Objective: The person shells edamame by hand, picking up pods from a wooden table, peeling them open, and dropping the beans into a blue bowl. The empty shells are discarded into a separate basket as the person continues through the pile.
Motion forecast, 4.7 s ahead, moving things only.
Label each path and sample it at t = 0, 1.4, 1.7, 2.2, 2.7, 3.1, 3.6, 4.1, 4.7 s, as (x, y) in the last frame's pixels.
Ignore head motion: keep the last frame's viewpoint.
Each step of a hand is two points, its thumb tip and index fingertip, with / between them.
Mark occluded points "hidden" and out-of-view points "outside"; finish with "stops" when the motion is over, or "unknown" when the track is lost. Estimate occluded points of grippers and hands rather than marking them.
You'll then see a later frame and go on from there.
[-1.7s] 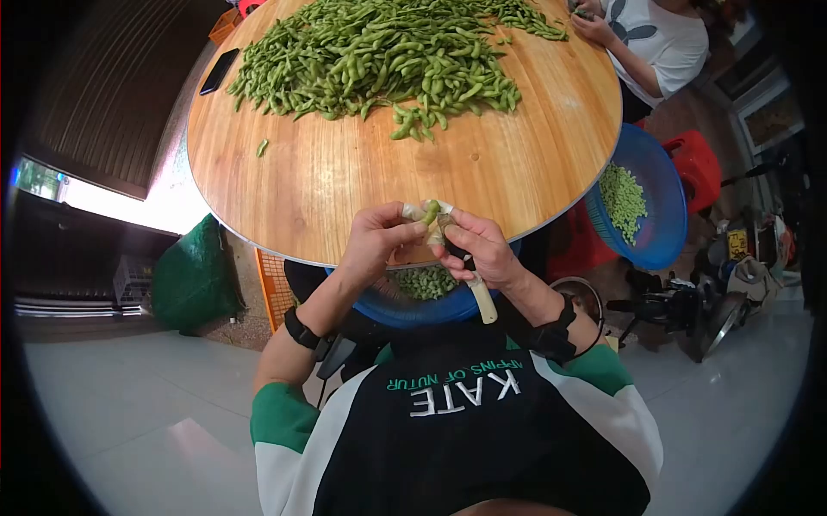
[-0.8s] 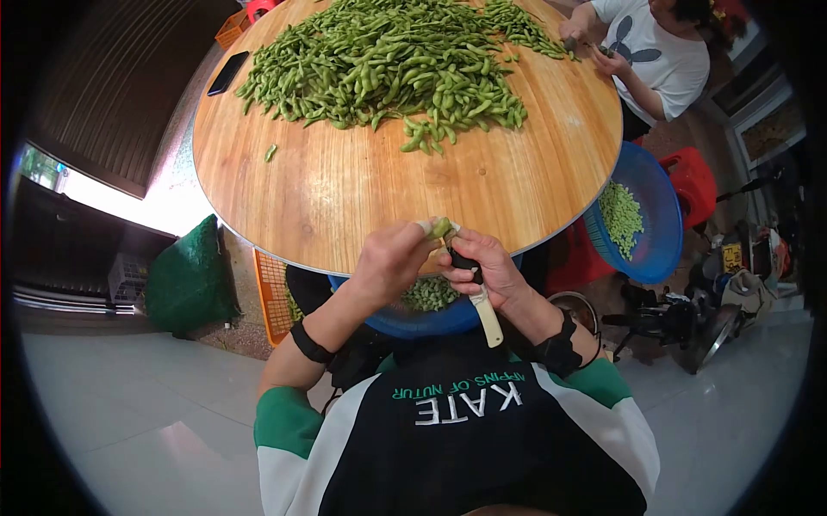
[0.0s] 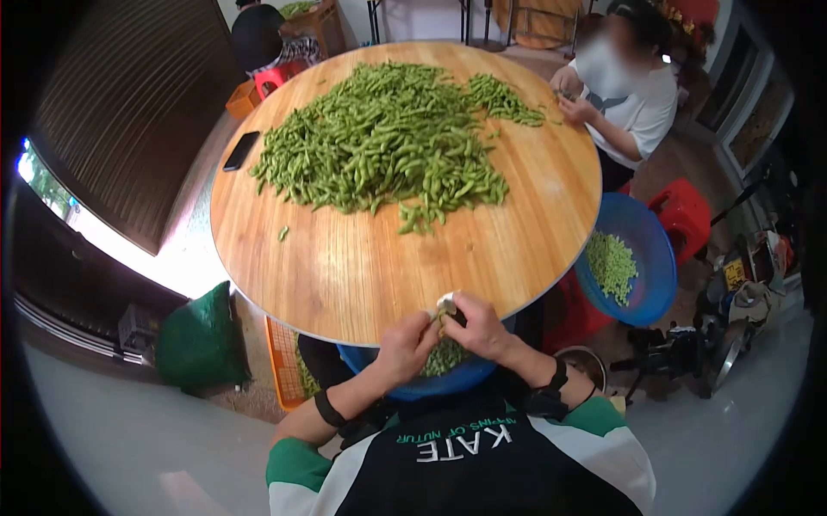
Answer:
small knife with cream handle: (459, 316) hidden hidden (477, 338) (458, 358) (455, 359) (470, 365) (473, 374) (462, 318)
green edamame pod: hidden hidden hidden (440, 273) (422, 301) (421, 303) (432, 320) stops
left hand: (436, 325)/(428, 330) (349, 365)/(348, 360) (379, 243)/(377, 236) (429, 281)/(428, 281) (409, 309)/(412, 304) (408, 307)/(409, 302) (413, 318)/(426, 315) (426, 326)/(427, 313) (420, 318)/(419, 323)
right hand: (445, 319)/(449, 308) (436, 357)/(433, 350) (432, 357)/(434, 348) (459, 292)/(443, 281) (439, 318)/(417, 300) (434, 320)/(417, 305) (448, 331)/(428, 325) (448, 323)/(429, 314) (441, 318)/(444, 294)

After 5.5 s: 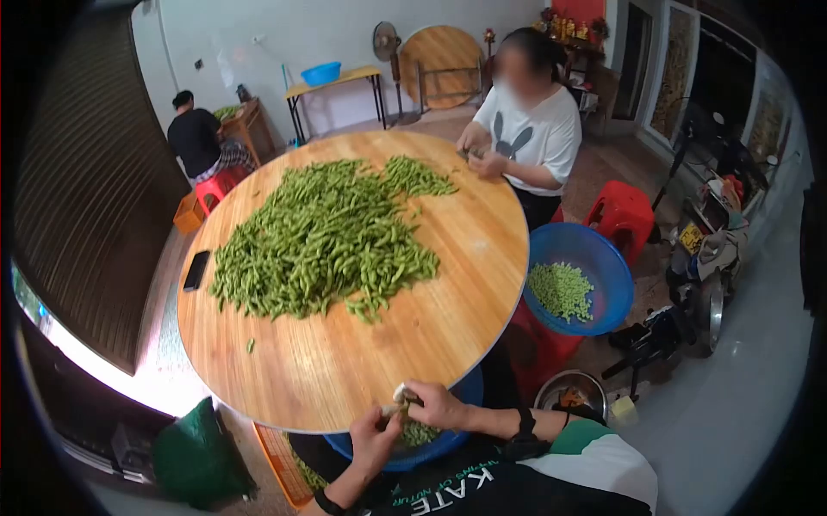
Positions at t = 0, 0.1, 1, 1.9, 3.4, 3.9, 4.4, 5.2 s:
small knife with cream handle: hidden hidden hidden (436, 436) (439, 430) hidden hidden (480, 287)
green edamame pod: (399, 410) (398, 409) (397, 405) (381, 404) (398, 406) (397, 410) (369, 441) hidden
left hand: (398, 416)/(394, 421) (398, 413)/(395, 417) (393, 408)/(389, 414) (377, 407)/(379, 401) (387, 403)/(390, 399) (387, 410)/(387, 409) (368, 444)/(368, 447) (259, 306)/(248, 302)
right hand: (406, 406)/(402, 396) (406, 409)/(405, 400) (411, 412)/(411, 404) (407, 411)/(404, 416) (409, 413)/(388, 400) (404, 419)/(395, 401) (397, 434)/(391, 424) (458, 262)/(453, 247)

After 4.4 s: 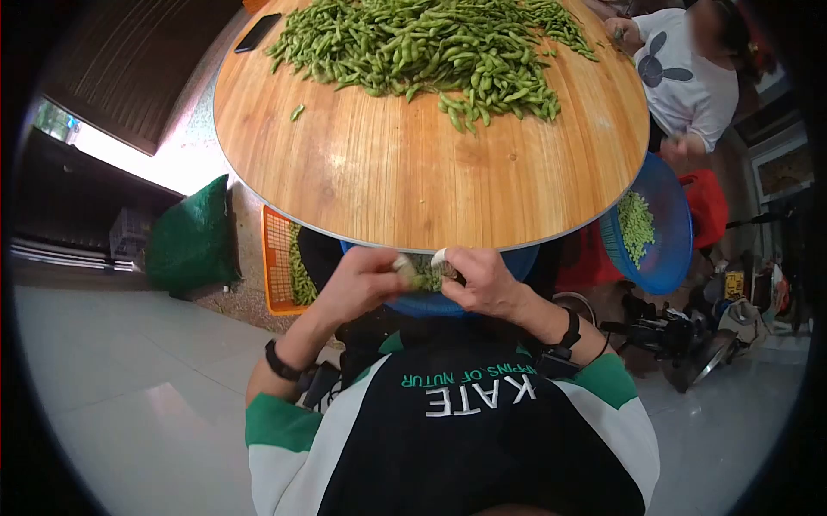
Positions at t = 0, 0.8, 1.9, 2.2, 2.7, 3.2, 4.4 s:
small knife with cream handle: hidden (587, 164) (558, 198) (547, 240) (555, 270) (563, 287) (546, 291)
left hand: (408, 280)/(404, 284) (327, 71)/(312, 66) (337, 217)/(401, 193) (550, 436)/(557, 403) (468, 332)/(473, 326) (468, 262)/(471, 250) (382, 295)/(384, 287)
right hand: (444, 279)/(445, 265) (579, 126)/(578, 108) (540, 151)/(532, 117) (535, 195)/(532, 168) (552, 212)/(539, 204) (558, 239)/(546, 230) (535, 247)/(523, 237)

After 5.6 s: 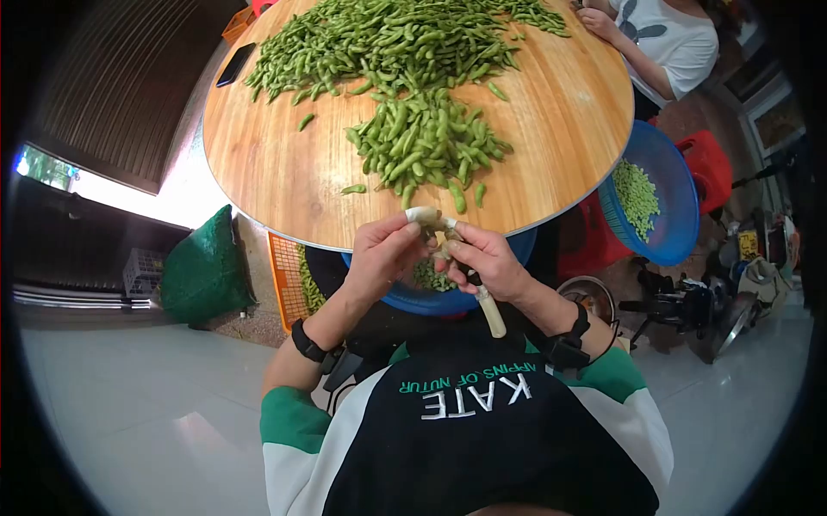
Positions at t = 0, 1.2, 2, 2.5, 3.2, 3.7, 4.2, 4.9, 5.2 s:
small knife with cream handle: (482, 294) (496, 290) (492, 291) (486, 302) (490, 296) (481, 305) (481, 308) (471, 258) (475, 266)
green edamame pod: (428, 230) (451, 225) (447, 235) (443, 229) (446, 228) (442, 233) (445, 236) (446, 253) (436, 262)
left hand: (416, 225)/(430, 213) (439, 231)/(442, 231) (436, 242)/(445, 239) (427, 246)/(427, 236) (435, 244)/(434, 231) (435, 257)/(427, 249) (440, 259)/(427, 260) (435, 263)/(427, 265) (435, 273)/(424, 274)
right hand: (451, 245)/(431, 240) (469, 243)/(444, 226) (462, 250)/(440, 233) (458, 239)/(433, 222) (462, 241)/(441, 228) (457, 247)/(438, 231) (453, 253)/(437, 235) (449, 261)/(451, 239) (443, 269)/(446, 255)

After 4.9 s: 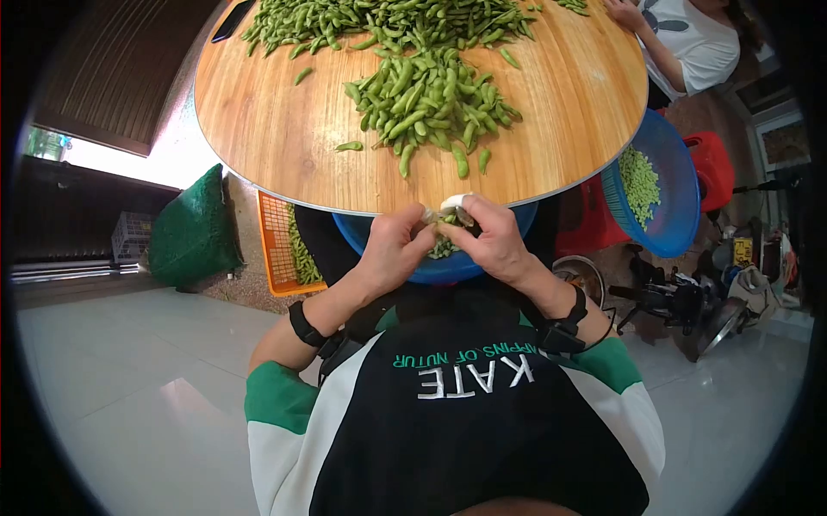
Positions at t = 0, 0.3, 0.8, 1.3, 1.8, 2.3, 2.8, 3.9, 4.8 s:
small knife with cream handle: (472, 227) (476, 236) (482, 250) (489, 265) (483, 281) (483, 282) hidden (470, 282) (469, 274)
green edamame pod: (406, 161) (406, 161) (406, 161) (438, 180) (452, 215) (449, 217) (447, 230) (438, 200) (431, 204)
left hand: (433, 229)/(424, 231) (432, 240)/(420, 240) (327, 224)/(323, 217) (427, 192)/(431, 188) (439, 215)/(440, 217) (439, 220)/(441, 219) (436, 206)/(441, 212) (430, 197)/(437, 188) (418, 207)/(422, 204)
right hand: (448, 228)/(452, 205) (441, 236)/(445, 221) (441, 249)/(448, 236) (460, 213)/(448, 211) (465, 228)/(444, 204) (461, 229)/(439, 205) (456, 236)/(438, 208) (458, 212)/(443, 213) (445, 222)/(425, 195)

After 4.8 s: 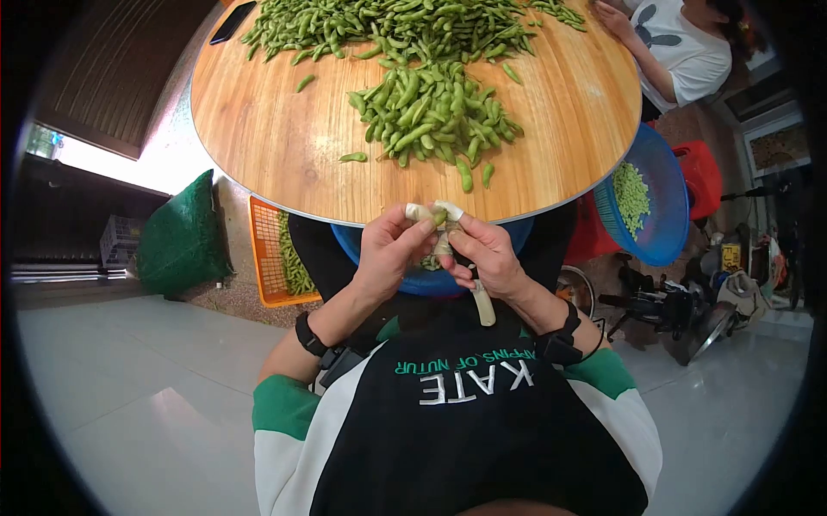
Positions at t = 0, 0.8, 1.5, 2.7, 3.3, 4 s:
small knife with cream handle: (477, 286) (471, 244) hidden (496, 280) (496, 283) (503, 286)
green edamame pod: (354, 157) (354, 157) (357, 156) (453, 206) (452, 216) (457, 213)
left hand: (427, 221)/(430, 218) (434, 216)/(437, 221) (356, 161)/(357, 145) (444, 219)/(448, 219) (444, 229)/(446, 222) (454, 231)/(458, 219)
right hand: (454, 236)/(433, 209) (451, 251)/(450, 223) (453, 301)/(451, 293) (478, 226)/(450, 202) (475, 228)/(450, 207) (487, 221)/(460, 206)

